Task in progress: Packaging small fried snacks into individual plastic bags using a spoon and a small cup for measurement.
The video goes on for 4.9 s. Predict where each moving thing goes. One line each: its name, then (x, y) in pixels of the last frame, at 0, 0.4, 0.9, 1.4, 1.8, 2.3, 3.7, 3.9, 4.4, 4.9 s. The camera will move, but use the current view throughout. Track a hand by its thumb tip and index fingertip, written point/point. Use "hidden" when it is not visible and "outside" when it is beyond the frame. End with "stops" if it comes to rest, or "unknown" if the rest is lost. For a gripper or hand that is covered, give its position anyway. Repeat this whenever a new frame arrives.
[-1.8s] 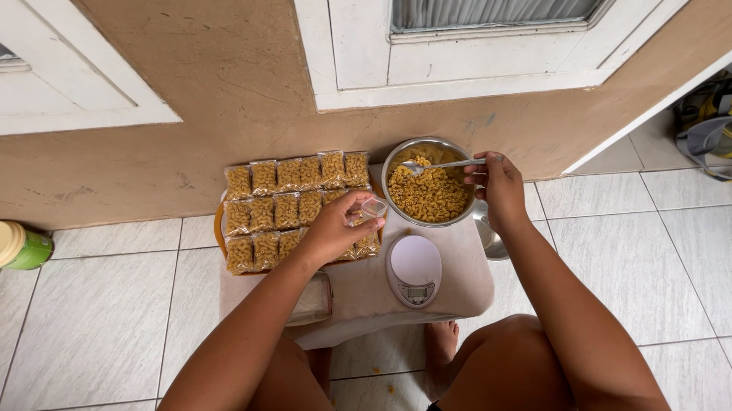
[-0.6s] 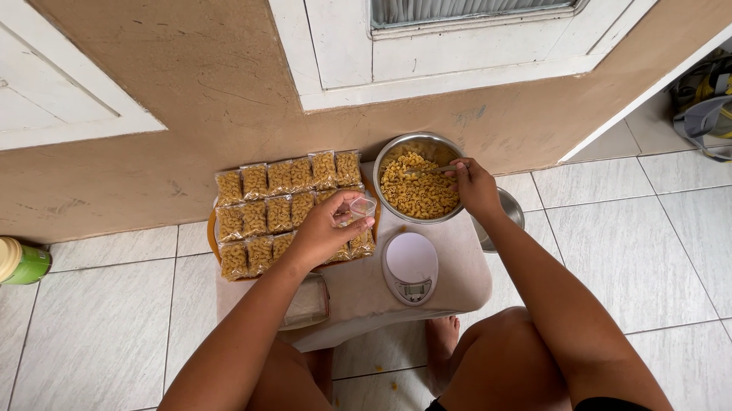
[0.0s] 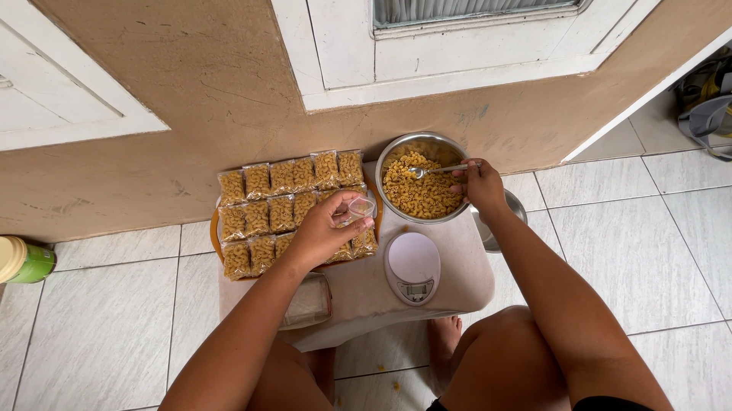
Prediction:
long metal spoon: (441, 170) (440, 170) (440, 164) (426, 164) (429, 161) (439, 171) (440, 162) (434, 159) (420, 168) (438, 171)
right hand: (475, 163)/(463, 165) (474, 164)/(463, 166) (480, 159)/(466, 160) (481, 148)/(458, 151) (476, 154)/(456, 152) (466, 165)/(455, 167) (486, 154)/(469, 156) (484, 146)/(465, 150) (469, 160)/(447, 159) (465, 164)/(454, 166)

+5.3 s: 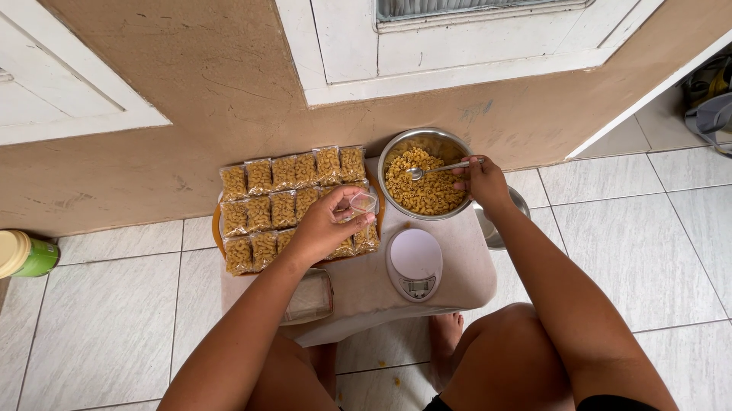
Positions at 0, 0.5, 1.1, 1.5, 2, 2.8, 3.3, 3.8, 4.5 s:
long metal spoon: (440, 169) (442, 171) (444, 170) (442, 159) (415, 173) (437, 172) (439, 170) (441, 158) (413, 176)
right hand: (477, 158)/(463, 161) (477, 159)/(464, 164) (480, 159)/(467, 163) (485, 149)/(469, 153) (457, 158)/(438, 162) (466, 160)/(454, 164) (476, 158)/(463, 162) (485, 147)/(467, 151) (455, 162)/(436, 164)

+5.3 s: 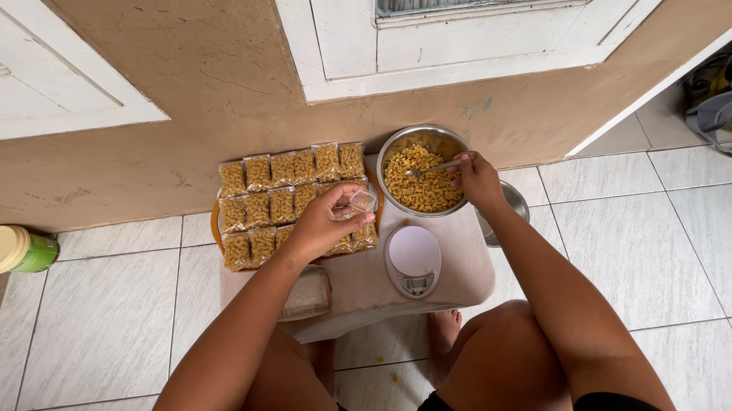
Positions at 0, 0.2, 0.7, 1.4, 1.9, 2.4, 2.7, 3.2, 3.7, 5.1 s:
long metal spoon: (438, 168) (441, 167) (444, 166) (431, 150) (416, 166) (439, 156) (438, 166) (439, 168) (441, 166) (437, 155)
right hand: (466, 157)/(453, 161) (474, 155)/(461, 159) (479, 154)/(465, 157) (483, 135)/(462, 139) (459, 158)/(440, 160) (469, 148)/(457, 151) (468, 156)/(454, 160) (468, 157)/(455, 161) (478, 153)/(463, 157) (470, 148)/(457, 149)

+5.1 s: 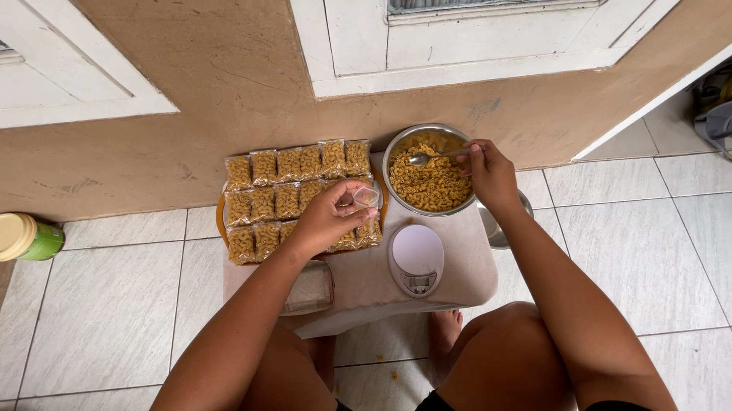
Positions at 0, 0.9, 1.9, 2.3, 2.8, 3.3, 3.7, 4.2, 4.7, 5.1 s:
long metal spoon: (444, 154) (445, 169) (443, 167) (458, 152) (466, 158) (431, 169) (426, 169) (451, 175) stops
small clear plastic bag: (360, 200) (366, 196) (370, 187) (364, 187) (359, 180) (358, 186) (354, 185) (329, 150) (326, 171) (325, 172)
left hand: (372, 215)/(367, 189) (377, 212)/(372, 185) (385, 203)/(375, 175) (377, 203)/(369, 178) (372, 196)/(365, 170) (376, 202)/(369, 174) (368, 200)/(363, 173) (347, 169)/(334, 136) (341, 187)/(330, 160) (339, 191)/(330, 163)
right hand: (477, 147)/(464, 148) (477, 161)/(463, 163) (481, 158)/(467, 160) (503, 158)/(488, 155) (516, 174)/(500, 166) (484, 179)/(464, 170) (474, 188)/(459, 174) (478, 182)/(467, 176) (472, 185)/(461, 180) (479, 184)/(468, 180)

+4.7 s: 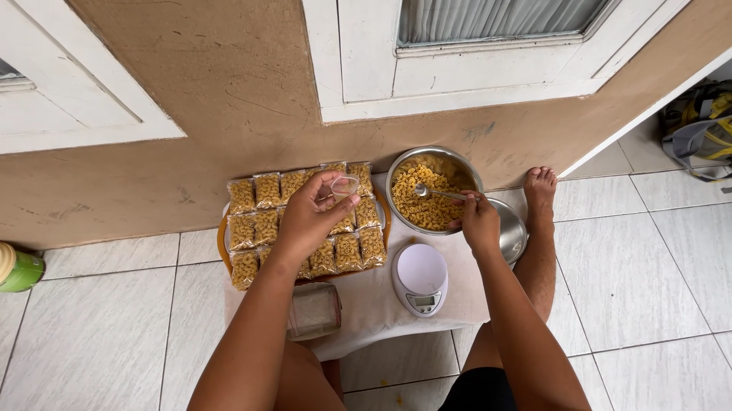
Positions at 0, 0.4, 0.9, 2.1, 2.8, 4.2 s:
long metal spoon: (446, 194) (447, 193) (445, 193) (448, 188) (420, 180) (442, 195)
small clear plastic bag: (341, 188) (339, 190) (337, 189) (346, 200) stops
left hand: (356, 203)/(344, 178) (354, 207)/(343, 181) (351, 203)/(340, 179) (360, 215)/(353, 188) stops
right hand: (471, 201)/(460, 196) (476, 199)/(466, 196) (474, 199)/(464, 195) (490, 193)/(474, 189) (476, 191)/(453, 182) (473, 198)/(460, 197)

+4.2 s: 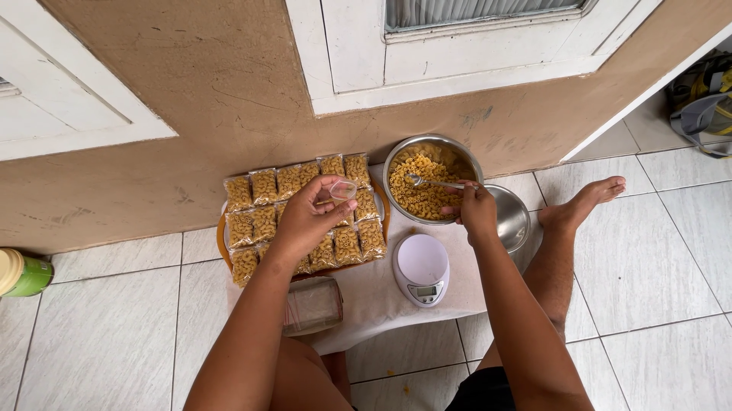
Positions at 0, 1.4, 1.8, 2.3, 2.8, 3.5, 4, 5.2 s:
long metal spoon: (440, 184) (440, 169) (436, 179) (442, 183) (441, 186) (432, 165) (424, 163) (442, 181)
right hand: (472, 186)/(460, 185) (471, 172)/(461, 169) (455, 184)/(444, 183) (471, 185)/(459, 184) (473, 186)/(460, 185) (486, 165)/(466, 161) (474, 172)/(454, 163) (471, 185)/(460, 182)

